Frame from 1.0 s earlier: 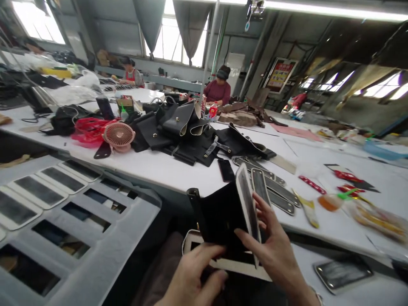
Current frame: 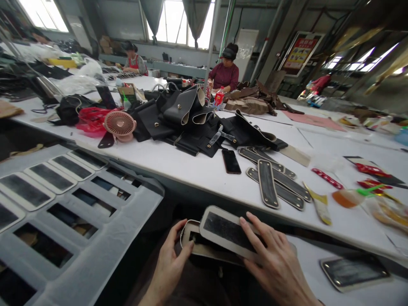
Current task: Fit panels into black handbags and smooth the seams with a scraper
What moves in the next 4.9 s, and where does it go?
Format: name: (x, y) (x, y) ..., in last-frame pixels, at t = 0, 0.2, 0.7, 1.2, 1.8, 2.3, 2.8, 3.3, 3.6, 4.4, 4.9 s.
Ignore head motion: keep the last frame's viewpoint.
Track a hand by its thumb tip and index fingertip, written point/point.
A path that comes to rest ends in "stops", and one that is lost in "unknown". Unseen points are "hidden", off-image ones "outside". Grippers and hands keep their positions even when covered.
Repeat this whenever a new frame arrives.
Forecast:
black panel with cream border: (242, 238) (234, 239) (230, 249) (231, 252) (229, 245) (228, 248) (230, 250) (227, 244) stops
black handbag with cream lining: (218, 257) (212, 256) (217, 256) (220, 256) (219, 254) (220, 254) (224, 251) (221, 248) (223, 252) stops
left hand: (190, 240)/(185, 222) (189, 241)/(185, 224) (185, 242)/(184, 225) (185, 233)/(187, 225) (185, 231)/(187, 224) (185, 232)/(185, 222) (204, 224)/(204, 227) (206, 213)/(203, 223) (186, 205)/(190, 211) (182, 230)/(180, 244) (177, 227)/(176, 241)
right hand: (254, 250)/(242, 221) (244, 252)/(230, 221) (238, 263)/(220, 232) (240, 264)/(220, 236) (227, 249)/(217, 230) (225, 255)/(211, 238) (223, 256)/(213, 238) (228, 251)/(212, 233) (224, 250)/(207, 232) (204, 247)/(192, 240) (198, 244)/(192, 249)

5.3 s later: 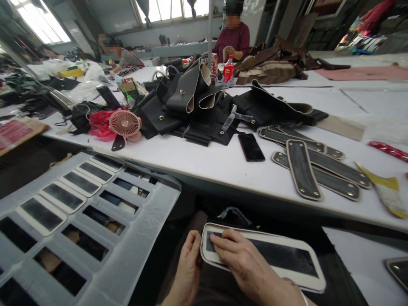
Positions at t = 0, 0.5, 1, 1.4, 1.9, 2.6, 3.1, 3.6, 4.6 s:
black handbag with cream lining: (253, 257) (254, 255) (255, 255) (256, 258) (257, 257) (252, 251) (255, 254) (255, 252) (253, 242)
left hand: (201, 236)/(200, 241) (205, 245)/(199, 264) (204, 241)/(200, 257) (204, 242)/(201, 257) (198, 235)/(199, 243) (196, 232)/(212, 226) (197, 234)/(208, 226) (203, 234)/(209, 223) (220, 235)/(220, 210)
right hand: (222, 253)/(209, 257) (221, 251)/(210, 256) (222, 251)/(213, 262) (211, 249)/(212, 253) (215, 253)/(212, 254) (215, 250)/(213, 256) (214, 253)/(210, 256) (215, 250)/(209, 254) (330, 253)/(313, 253)

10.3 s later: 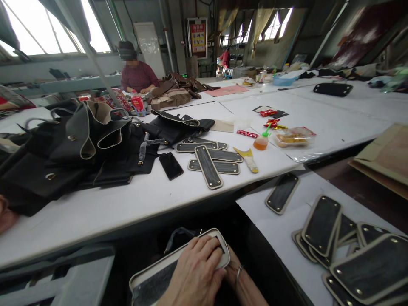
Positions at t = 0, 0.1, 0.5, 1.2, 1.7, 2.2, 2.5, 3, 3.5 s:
black handbag with cream lining: (176, 262) (175, 262) (173, 263) (172, 264) (172, 265) (169, 265) (166, 262) (165, 257) (166, 254)
left hand: (224, 270)/(227, 256) (224, 268)/(228, 257) (225, 270)/(225, 256) (226, 272)/(225, 249) (229, 276)/(225, 246) (225, 280)/(223, 249) (211, 272)/(216, 254) (197, 262)/(211, 255) (192, 263)/(207, 265)

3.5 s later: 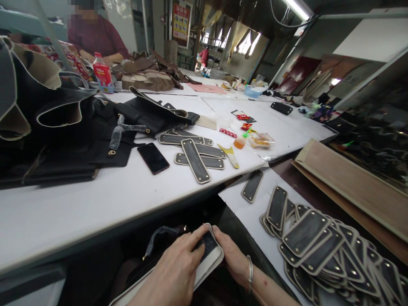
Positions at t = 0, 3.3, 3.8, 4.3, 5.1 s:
black handbag with cream lining: (159, 261) (172, 263) (169, 264) (172, 260) (175, 271)
left hand: (195, 263)/(208, 260) (182, 270)/(202, 236) (197, 267)/(203, 236) (190, 264)/(202, 238) unknown

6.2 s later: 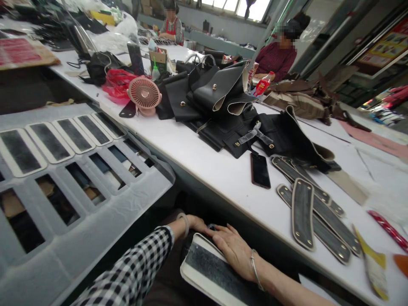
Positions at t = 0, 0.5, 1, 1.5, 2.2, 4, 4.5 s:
black panel with cream border: (224, 278) (224, 275) (224, 280) (236, 283) (239, 284) (240, 283) (239, 281)
black handbag with cream lining: (218, 264) (219, 263) (222, 265) (240, 265) (239, 271) (243, 274) (242, 271)
right hand: (212, 234)/(202, 230) (203, 233)/(191, 227) (208, 241)/(198, 226) (257, 272)/(239, 252) (227, 256)/(216, 246) unknown

